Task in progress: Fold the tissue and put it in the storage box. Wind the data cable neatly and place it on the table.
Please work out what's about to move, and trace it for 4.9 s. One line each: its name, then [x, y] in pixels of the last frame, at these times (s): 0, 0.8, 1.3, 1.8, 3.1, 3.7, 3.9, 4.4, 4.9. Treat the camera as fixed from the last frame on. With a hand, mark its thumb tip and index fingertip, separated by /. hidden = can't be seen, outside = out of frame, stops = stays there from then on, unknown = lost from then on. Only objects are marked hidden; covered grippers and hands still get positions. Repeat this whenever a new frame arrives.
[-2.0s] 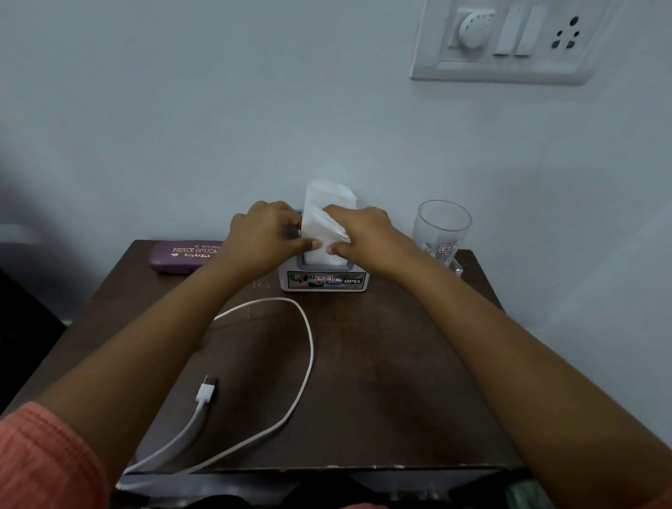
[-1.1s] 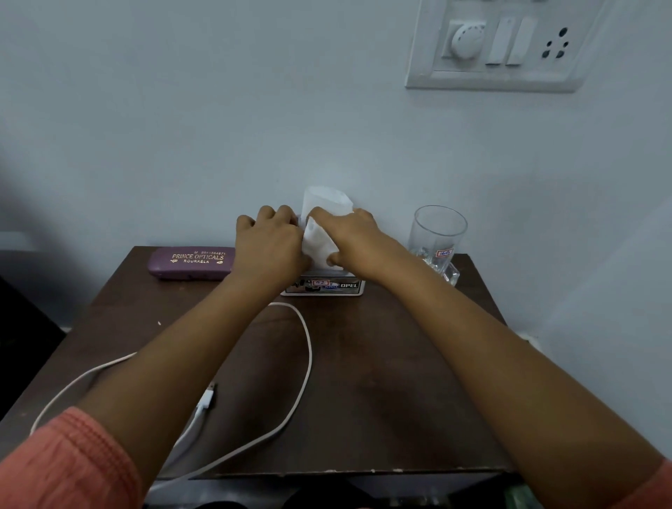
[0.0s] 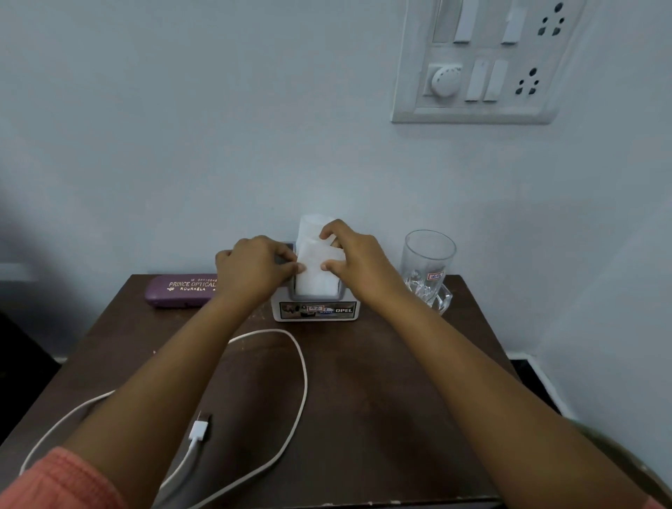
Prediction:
white USB data cable: [303, 401] [303, 401] [303, 401] [303, 401] [303, 401] [303, 401] [303, 401] [303, 401] [210, 414]
left hand: [302, 257]/[294, 258] [316, 268]/[306, 224] [314, 264]/[306, 225] [309, 263]/[309, 228] [278, 264]/[290, 262] [275, 258]/[282, 255] [164, 306]/[171, 274] [148, 435]/[145, 399] [159, 387]/[175, 376]
right hand: [319, 264]/[320, 237] [318, 266]/[333, 214] [315, 269]/[325, 220] [317, 263]/[315, 218] [342, 265]/[358, 246] [345, 264]/[367, 244] [356, 323]/[380, 288] [180, 434]/[188, 374] [192, 485]/[185, 463]

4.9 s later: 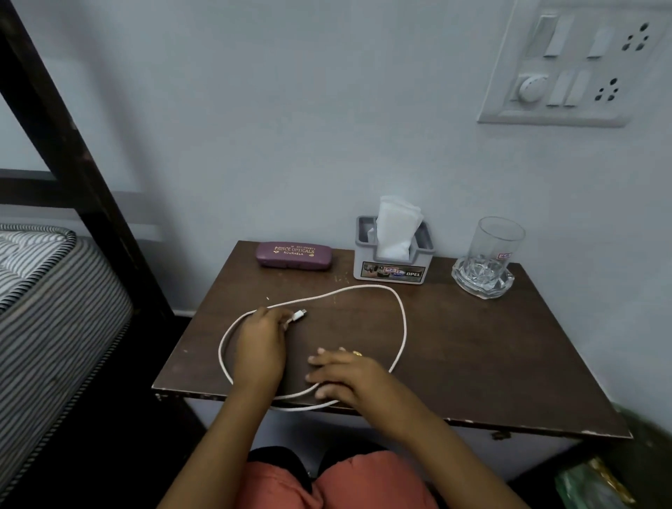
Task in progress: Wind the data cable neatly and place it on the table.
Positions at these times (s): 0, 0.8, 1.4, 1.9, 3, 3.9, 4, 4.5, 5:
white USB data cable: [315, 346] [385, 311] [395, 348] [434, 349] [368, 341] [385, 382] [384, 373] [379, 316] [409, 401]
left hand: [281, 320]/[290, 315] [355, 367]/[373, 374] [401, 333]/[426, 353] [306, 249]/[349, 249] [379, 291]/[479, 304] [413, 362]/[457, 421] [419, 350]/[480, 396] [381, 281]/[433, 265] [454, 385]/[493, 438]
right hand: [314, 387]/[304, 375] [356, 389]/[345, 380] [365, 304]/[362, 263] [350, 337]/[346, 355] [479, 332]/[440, 315] [514, 316]/[499, 307] [486, 295]/[469, 285] [447, 421]/[431, 398] [519, 360]/[495, 338]

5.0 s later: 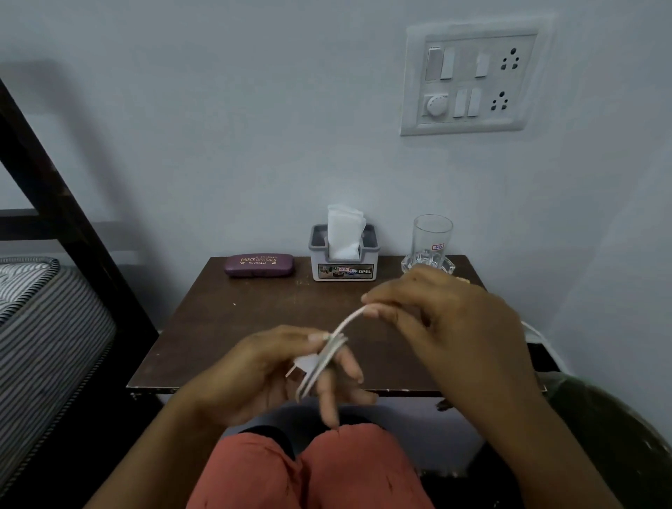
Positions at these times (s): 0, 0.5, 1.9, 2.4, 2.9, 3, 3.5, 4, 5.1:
white USB data cable: [323, 361] [302, 294] [305, 337] [284, 317] [315, 327] [324, 333] [329, 335] [298, 327] [317, 323]
left hand: [333, 332]/[366, 370] [289, 259]/[333, 239] [281, 295]/[316, 324] [258, 276]/[264, 278] [298, 290]/[320, 289] [307, 294]/[327, 294] [323, 291]/[342, 306] [269, 286]/[278, 288] [346, 338]/[351, 289]
right hand: [363, 303]/[359, 293] [344, 357]/[325, 322] [403, 316]/[378, 312] [316, 412]/[295, 385] [335, 349]/[332, 323] [349, 331]/[354, 309] [356, 337]/[331, 329] [427, 335]/[394, 316] [331, 343]/[357, 312]

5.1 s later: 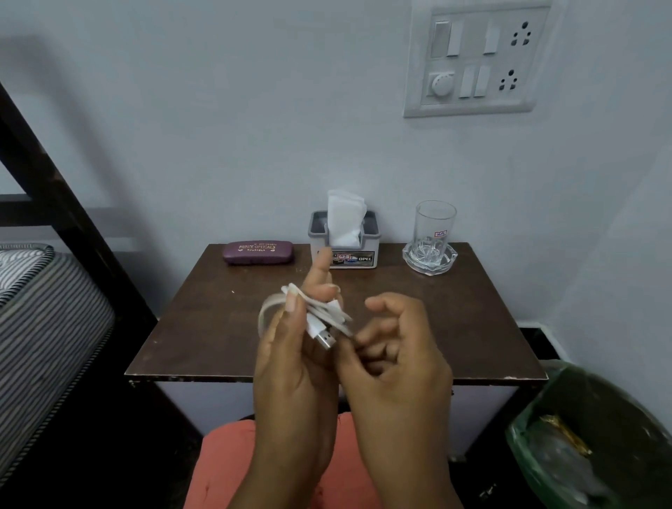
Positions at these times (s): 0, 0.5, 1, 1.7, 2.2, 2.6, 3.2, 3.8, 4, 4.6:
white USB data cable: [315, 312] [319, 349] [318, 354] [318, 355] [323, 347] [331, 352] [326, 374] [341, 364] [333, 349] [350, 359]
right hand: [330, 333]/[357, 301] [323, 390]/[325, 358] [400, 332]/[376, 331] [321, 378]/[314, 384] [341, 349]/[345, 374] [335, 352]/[368, 341] [381, 339]/[375, 320] [359, 343]/[368, 325] [357, 361]/[345, 358] [357, 353]/[348, 338]

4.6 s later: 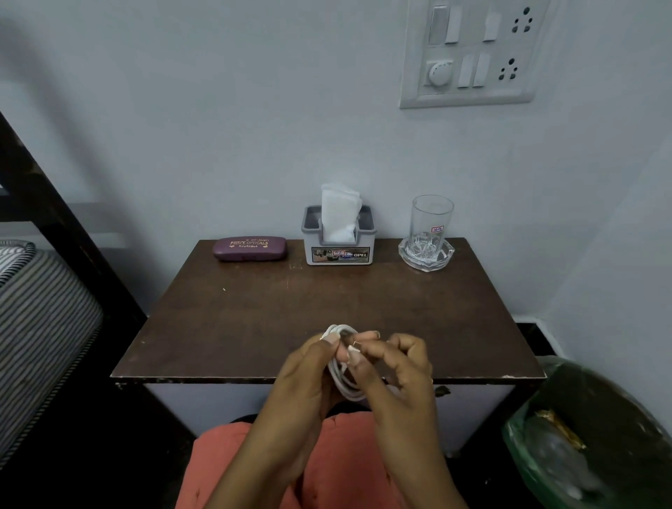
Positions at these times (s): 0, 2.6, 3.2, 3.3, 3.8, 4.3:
white USB data cable: [344, 362] hidden hidden hidden hidden [338, 421]

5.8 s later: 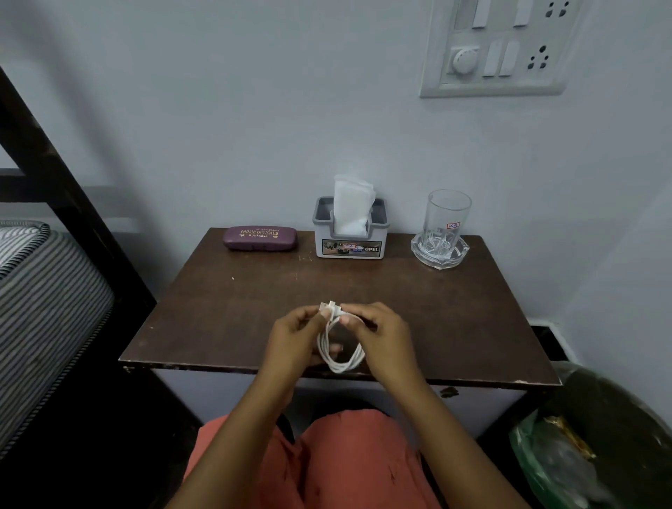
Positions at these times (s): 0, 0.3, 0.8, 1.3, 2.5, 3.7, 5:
grey plastic storage box: [351, 239] [351, 239] [351, 239] [351, 239] [351, 239] [351, 239] [302, 248]
white USB data cable: [341, 341] [343, 304] [344, 302] [344, 300] [339, 278] stops
purple glasses case: [260, 238] [260, 238] [260, 238] [260, 238] [263, 235] [423, 285] [435, 300]
left hand: [329, 312]/[336, 314] [331, 277]/[329, 283] [313, 284]/[311, 269] [345, 330]/[342, 273] [253, 257]/[240, 222] [408, 300]/[407, 253] [264, 215]/[270, 224]
right hand: [342, 318]/[336, 306] [342, 286]/[338, 282] [358, 285]/[355, 272] [338, 319]/[350, 283] [270, 258]/[282, 230] [433, 304]/[432, 260] [326, 229]/[338, 225]

